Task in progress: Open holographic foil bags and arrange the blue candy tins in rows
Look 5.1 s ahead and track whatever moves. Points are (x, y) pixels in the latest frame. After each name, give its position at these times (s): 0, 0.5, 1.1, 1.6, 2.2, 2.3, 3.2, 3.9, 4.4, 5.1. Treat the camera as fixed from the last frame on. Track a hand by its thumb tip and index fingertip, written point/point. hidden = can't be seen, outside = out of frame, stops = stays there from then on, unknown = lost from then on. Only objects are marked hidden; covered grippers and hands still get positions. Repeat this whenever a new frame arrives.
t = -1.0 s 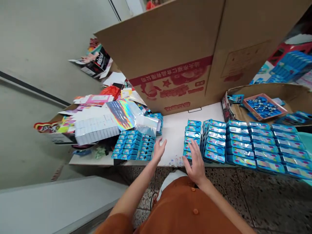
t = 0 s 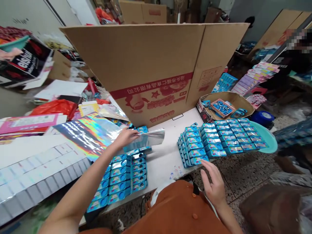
folded holographic foil sticker sheet: (145, 139) (154, 177) (157, 179) (155, 187) (161, 185) (164, 183) (163, 189) (168, 185) (167, 181) (157, 190)
left hand: (138, 136)/(139, 136) (159, 162)/(161, 162) (165, 160)/(165, 162) (166, 165)/(166, 168) (151, 169)/(152, 171) (152, 169)/(153, 167) (185, 177)/(187, 175) (186, 178)/(190, 174) (191, 187)/(197, 182) (185, 183)/(187, 181)
right hand: (203, 172)/(201, 162) (166, 163)/(166, 161) (169, 161)/(166, 157) (174, 170)/(167, 167) (193, 174)/(194, 170) (193, 172)/(194, 170) (199, 181)/(201, 182) (196, 181)/(194, 183) (195, 183)/(189, 178) (195, 181)/(193, 184)

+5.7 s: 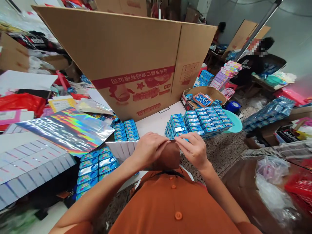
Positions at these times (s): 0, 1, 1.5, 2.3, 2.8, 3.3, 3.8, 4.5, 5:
folded holographic foil sticker sheet: (144, 155) (142, 159) (143, 160) (144, 161) (142, 160) (66, 160) (83, 161) (94, 157) (94, 157)
left hand: (168, 143)/(168, 143) (166, 144)/(167, 147) (167, 144)/(166, 149) (166, 143)/(168, 146) (165, 143)/(166, 146) (124, 142)/(117, 146) (125, 145)/(123, 140) (191, 139)/(188, 140) (188, 136)/(186, 135)
right hand: (180, 143)/(174, 139) (177, 146)/(171, 141) (175, 145)/(170, 139) (176, 146)/(171, 142) (174, 142)/(172, 142) (199, 136)/(203, 135) (202, 139)/(206, 139) (201, 136)/(202, 136) (196, 136)/(197, 138)

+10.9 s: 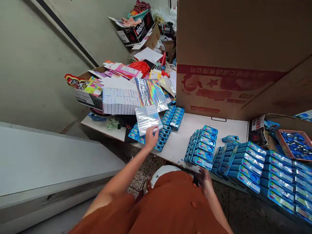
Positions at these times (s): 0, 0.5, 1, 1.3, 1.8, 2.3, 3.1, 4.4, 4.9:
folded holographic foil sticker sheet: (148, 120) (145, 123) (150, 124) (146, 136) (137, 141) (140, 134) (133, 138) (135, 147) (131, 146)
left hand: (158, 131)/(160, 128) (154, 119)/(159, 115) (149, 114)/(151, 115) (151, 123)/(152, 123) (157, 132)/(157, 131) (160, 127)/(164, 128) (157, 125)/(160, 128) (154, 133)/(157, 134) (153, 132)/(157, 133)

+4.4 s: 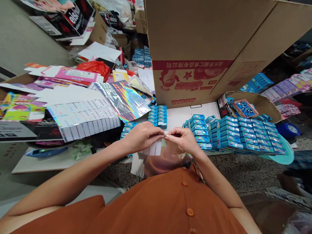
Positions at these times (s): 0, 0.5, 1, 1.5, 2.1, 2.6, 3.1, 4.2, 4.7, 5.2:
folded holographic foil sticker sheet: (160, 158) (156, 159) (157, 158) (153, 142) (171, 152) (169, 147) (137, 139) stops
narrow foil sticker strip: hidden hidden hidden hidden hidden (187, 129) (208, 138) (214, 137) (211, 137) (211, 137)
left hand: (163, 136)/(164, 136) (163, 136)/(164, 136) (163, 136)/(165, 135) (154, 124)/(156, 124) (180, 132)/(182, 131) (179, 127)/(179, 127) (145, 124)/(145, 125) (213, 137)/(208, 133) (211, 136)/(206, 131) (211, 136)/(205, 132)
right hand: (165, 138)/(166, 138) (167, 137)/(164, 134) (167, 137)/(166, 137) (178, 135)/(176, 136) (187, 133)/(183, 130) (189, 136)/(186, 135) (217, 138)/(216, 138) (221, 138)/(218, 139) (216, 138)/(213, 139) (215, 137)/(211, 139)

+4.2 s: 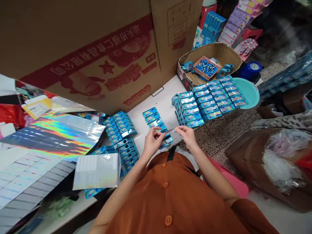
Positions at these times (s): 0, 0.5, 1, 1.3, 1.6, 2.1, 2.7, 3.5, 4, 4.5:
narrow foil sticker strip: (169, 132) (168, 131) (168, 132) (168, 132) (166, 132) (165, 133) (165, 134) hidden hidden (160, 136)
right hand: (176, 129)/(175, 130) (174, 129)/(173, 130) (174, 128)/(172, 130) (173, 129)/(172, 131) (172, 129)/(171, 132) (170, 131)/(169, 133) (168, 132)/(169, 133) unknown

